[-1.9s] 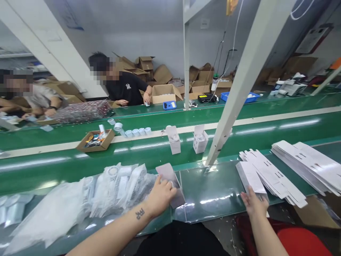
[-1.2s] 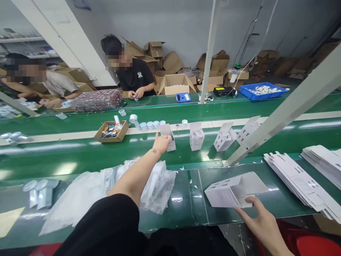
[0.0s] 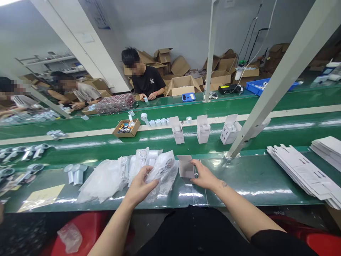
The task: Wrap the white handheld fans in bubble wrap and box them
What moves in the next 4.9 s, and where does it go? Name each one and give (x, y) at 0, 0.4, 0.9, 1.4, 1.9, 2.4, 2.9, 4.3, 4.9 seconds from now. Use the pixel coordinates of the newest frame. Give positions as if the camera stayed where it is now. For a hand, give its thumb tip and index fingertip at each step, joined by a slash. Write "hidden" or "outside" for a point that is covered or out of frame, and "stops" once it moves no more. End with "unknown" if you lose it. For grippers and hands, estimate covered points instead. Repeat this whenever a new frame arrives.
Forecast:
white product box: (188, 168) (187, 169) (190, 168) (186, 166) (158, 129) (165, 129) (177, 128) stops
bubble-wrapped handheld fan: (160, 169) (177, 168) (190, 170) hidden hidden hidden hidden hidden hidden
white product box: hidden hidden hidden hidden hidden (305, 168) (318, 177) (291, 206) (262, 215)
left hand: (159, 178)/(157, 170) (176, 179)/(181, 174) (187, 176)/(188, 172) (183, 171)/(185, 172) (161, 131)/(162, 135) unknown
right hand: (193, 180)/(189, 163) (193, 180)/(187, 164) (195, 180)/(191, 164) (198, 177)/(198, 163) (222, 221)/(217, 215) (293, 185)/(288, 182) (303, 168)/(313, 168) (300, 218)/(242, 171) (255, 204)/(238, 168)

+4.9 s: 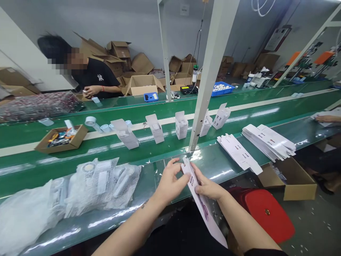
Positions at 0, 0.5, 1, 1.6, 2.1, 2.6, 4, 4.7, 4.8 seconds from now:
white product box: (200, 199) (192, 177) (189, 165) (186, 172) (176, 193) (183, 201) (155, 169) stops
white product box: (238, 152) (238, 152) (238, 152) (238, 152) (238, 152) (238, 152) (238, 155) (192, 206) (186, 208)
left hand: (189, 176)/(190, 178) (188, 180)/(192, 177) (191, 157)/(178, 143) (179, 163)/(181, 153) (173, 187)/(172, 172) (184, 190)/(182, 178) (189, 156)/(189, 154) (179, 189)/(179, 187) (172, 196)/(171, 191)
right hand: (197, 191)/(190, 162) (189, 197)/(198, 150) (193, 177)/(191, 157) (178, 181)/(190, 152) (171, 206)/(174, 173) (180, 213)/(185, 178) (229, 148)/(232, 147) (198, 215)/(168, 191) (187, 214)/(161, 187)

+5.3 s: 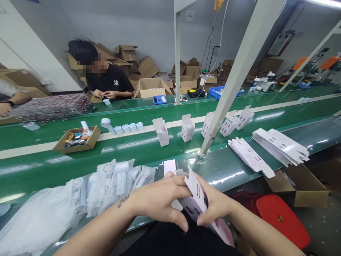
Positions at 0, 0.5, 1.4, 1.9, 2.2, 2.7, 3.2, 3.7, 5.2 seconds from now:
white product box: (201, 203) (190, 193) (201, 184) (201, 191) (199, 190) (204, 200) (207, 216) (209, 184) (181, 164)
left hand: (190, 234)/(204, 208) (180, 181)/(187, 168) (198, 173)/(195, 163) (193, 169)/(202, 172) (203, 187)/(202, 164) (212, 199)/(205, 181) (214, 211)/(204, 198) (211, 196)/(198, 166) (197, 180)/(198, 183)
right hand: (202, 230)/(187, 172) (202, 211)/(190, 186) (191, 194)/(196, 173) (203, 220)/(201, 187) (199, 218)/(203, 186) (201, 217)/(205, 181) (208, 240)/(206, 196) (218, 183)/(215, 158) (220, 173)/(225, 180)

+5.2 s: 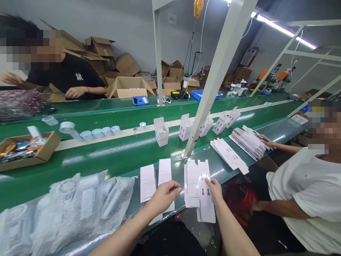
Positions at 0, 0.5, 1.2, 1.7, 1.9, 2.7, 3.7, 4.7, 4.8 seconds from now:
white product box: (196, 181) (154, 247) (154, 224) (149, 206) (154, 210) (150, 224) (188, 228) (151, 171) (151, 171)
white product box: hidden (196, 184) (196, 184) (196, 184) (196, 184) (196, 184) (196, 184) (186, 187) (186, 187)
left hand: (180, 188)/(181, 191) (167, 210)/(165, 191) (149, 241)/(146, 227) (145, 210)/(131, 177) (140, 223)/(147, 184) (140, 212)/(142, 186) (188, 226)/(183, 196) (187, 219)/(191, 199) (185, 214)/(191, 200)
right hand: (204, 177)/(208, 182) (169, 225)/(177, 231) (150, 255)/(144, 186) (149, 233)/(148, 194) (158, 236)/(159, 181) outside/(152, 199) outside/(189, 199) (189, 181)/(192, 178) (189, 180)/(191, 180)

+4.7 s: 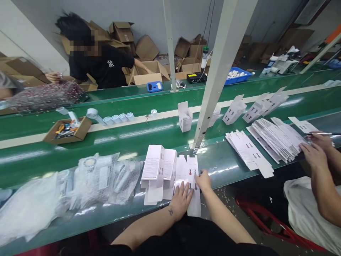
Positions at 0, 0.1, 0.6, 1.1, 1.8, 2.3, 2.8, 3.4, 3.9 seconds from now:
white product box: (189, 179) (188, 179) (187, 219) (164, 227) (133, 220) (128, 204) (125, 215) (131, 208) outside
left hand: (187, 208)/(194, 191) (185, 203)/(193, 191) (187, 190)/(188, 173) (159, 214)/(153, 188) (96, 246)/(105, 236) (81, 239)/(101, 183) (104, 229)/(96, 192) (110, 199)/(120, 184) outside/(125, 214)
right hand: (193, 174)/(198, 171) (193, 173)/(196, 173) (193, 203)/(194, 208) (170, 216)/(146, 225) (122, 254)/(133, 177) (124, 242)/(146, 170) (127, 244)/(112, 215) (114, 246)/(106, 202) outside/(107, 243)

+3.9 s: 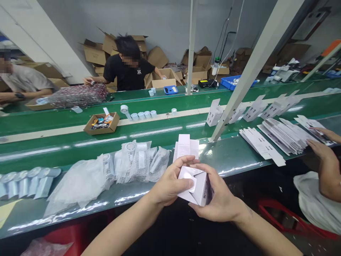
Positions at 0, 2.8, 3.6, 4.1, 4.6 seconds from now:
white product box: (194, 186) (185, 144) stops

